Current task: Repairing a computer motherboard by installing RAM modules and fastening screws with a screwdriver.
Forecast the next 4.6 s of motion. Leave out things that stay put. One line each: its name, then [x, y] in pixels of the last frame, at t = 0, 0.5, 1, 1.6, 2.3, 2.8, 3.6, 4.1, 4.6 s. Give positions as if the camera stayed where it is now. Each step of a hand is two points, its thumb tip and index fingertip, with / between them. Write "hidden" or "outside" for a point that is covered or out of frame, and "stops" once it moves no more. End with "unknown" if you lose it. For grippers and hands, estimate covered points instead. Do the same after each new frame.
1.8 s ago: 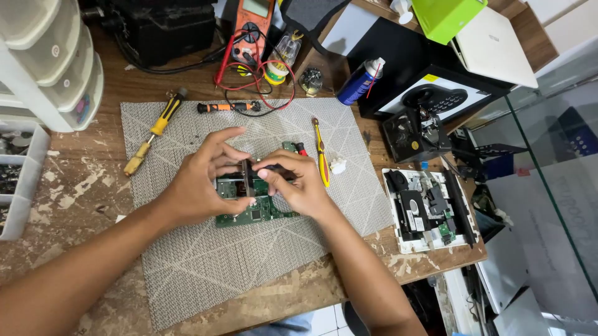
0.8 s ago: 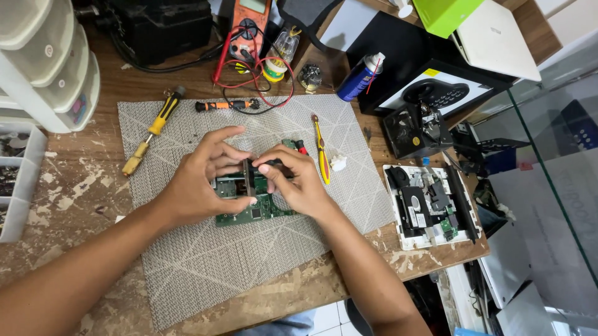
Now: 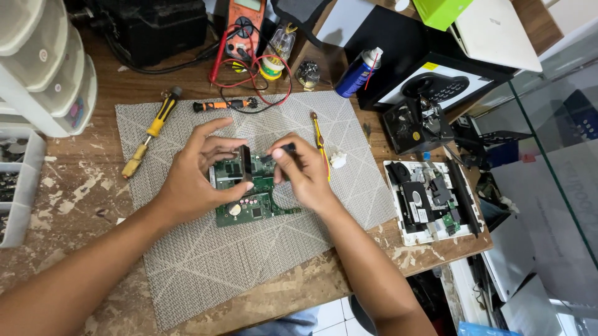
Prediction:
small black-handled screwdriver: [282, 150] [277, 160] [277, 160] [275, 167] [273, 163] [274, 165] [273, 166] [276, 165] [280, 159]
right hand: [279, 151]/[268, 152] [267, 161]/[257, 162] [266, 162]/[257, 162] [263, 170]/[252, 169] [263, 164]/[253, 160] [265, 169]/[255, 169] [259, 173]/[254, 167] [263, 172]/[258, 167] [269, 164]/[264, 159]

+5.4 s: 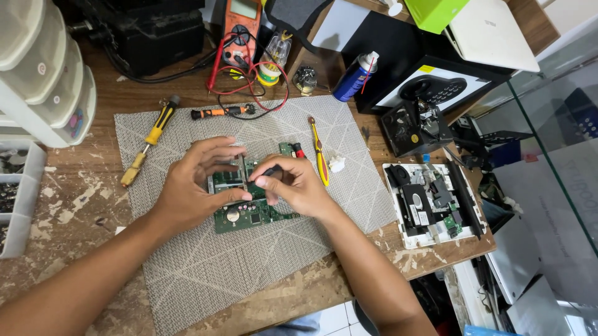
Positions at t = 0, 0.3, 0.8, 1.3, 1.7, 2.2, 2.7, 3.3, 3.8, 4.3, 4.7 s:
small black and silver rectangular module: [243, 174] [245, 174] [241, 170] [246, 175] [246, 180] [249, 182] [247, 182] [246, 179] [248, 184] stops
small black-handled screwdriver: [268, 173] [268, 167] [267, 172] [278, 158] [273, 162] [273, 163] [283, 152] [272, 166] [279, 159] [272, 169] [272, 165]
left hand: [247, 196]/[232, 138] [248, 197]/[237, 143] [247, 193]/[231, 137] [250, 200]/[235, 140] [250, 204]/[240, 144] [251, 210]/[245, 151] [248, 208]/[242, 150] [250, 206]/[240, 143] [249, 212]/[242, 151] stops
right hand: [259, 181]/[252, 178] [256, 173]/[251, 167] [255, 180]/[251, 176] [268, 161]/[262, 154] [263, 166]/[255, 164] [262, 164]/[255, 160] [281, 152]/[270, 149] [262, 169]/[253, 167] [273, 158]/[263, 156] [260, 172]/[252, 173] [260, 165]/[254, 162]

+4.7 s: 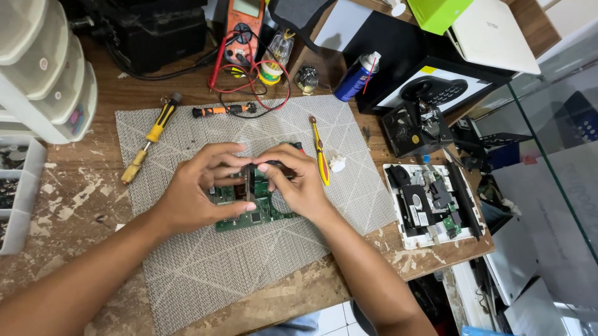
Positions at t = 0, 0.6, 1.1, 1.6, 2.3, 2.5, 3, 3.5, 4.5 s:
small black and silver rectangular module: [249, 183] [246, 175] [246, 181] [245, 178] [240, 170] [241, 171] [241, 178] [248, 183] [246, 181]
left hand: [251, 210]/[247, 151] [247, 202]/[238, 140] [248, 203]/[251, 145] [248, 202]/[246, 146] [248, 193]/[234, 137] [248, 195]/[238, 140] [251, 201]/[247, 144] [250, 210]/[252, 155] [251, 206]/[248, 149]
right hand: [262, 164]/[255, 162] [276, 156]/[265, 152] [266, 159]/[258, 156] [262, 170]/[255, 172] [268, 171]/[261, 176] [277, 160]/[268, 163] [261, 171]/[253, 169] [268, 160]/[261, 158] [264, 164]/[258, 163]

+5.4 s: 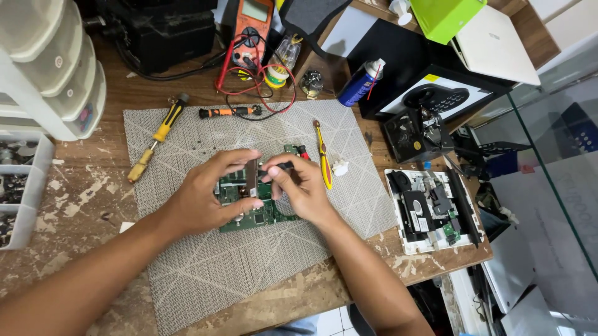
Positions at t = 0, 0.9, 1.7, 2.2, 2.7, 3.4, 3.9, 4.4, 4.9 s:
small black-handled screwdriver: [281, 168] [278, 180] [291, 157] [279, 169] [283, 171] [281, 179] stops
right hand: [273, 168]/[264, 169] [263, 184]/[259, 190] [281, 156]/[272, 151] [268, 173]/[262, 178] [275, 173]/[268, 184] [266, 184]/[260, 187] [266, 183]/[259, 187] [273, 174]/[264, 179] [267, 179]/[260, 183]

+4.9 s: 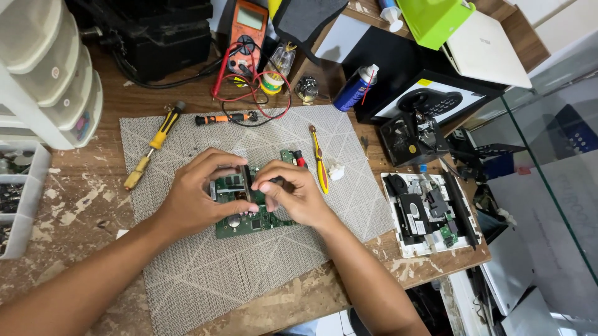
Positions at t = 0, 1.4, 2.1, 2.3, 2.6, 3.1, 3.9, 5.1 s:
small black-handled screwdriver: [275, 181] [274, 180] [282, 168] [277, 176] [277, 175] [276, 177] [277, 174] [278, 171]
right hand: [262, 184]/[255, 189] [261, 182]/[255, 185] [274, 167]/[264, 166] [265, 177]/[256, 175] [263, 175]/[256, 171] [264, 179]/[255, 176] [263, 176]/[257, 171] [266, 170]/[259, 163]

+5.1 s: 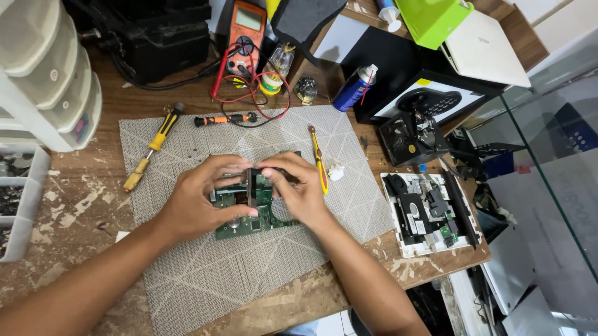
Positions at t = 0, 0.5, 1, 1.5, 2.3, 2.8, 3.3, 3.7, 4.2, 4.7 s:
left hand: [253, 213]/[249, 161] [251, 216]/[247, 163] [251, 219]/[244, 160] [251, 208]/[238, 150] [252, 218]/[245, 160] [251, 221]/[247, 161] [251, 220]/[249, 160] [249, 214]/[243, 156] [252, 217]/[252, 159] [249, 213]/[252, 159]
right hand: [266, 170]/[259, 164] [266, 173]/[258, 167] [264, 174]/[258, 167] [263, 178]/[255, 173] [262, 179]/[253, 175] [262, 178]/[255, 170] [269, 171]/[260, 164] [257, 183]/[250, 179] [257, 178]/[253, 173] [263, 174]/[255, 171]

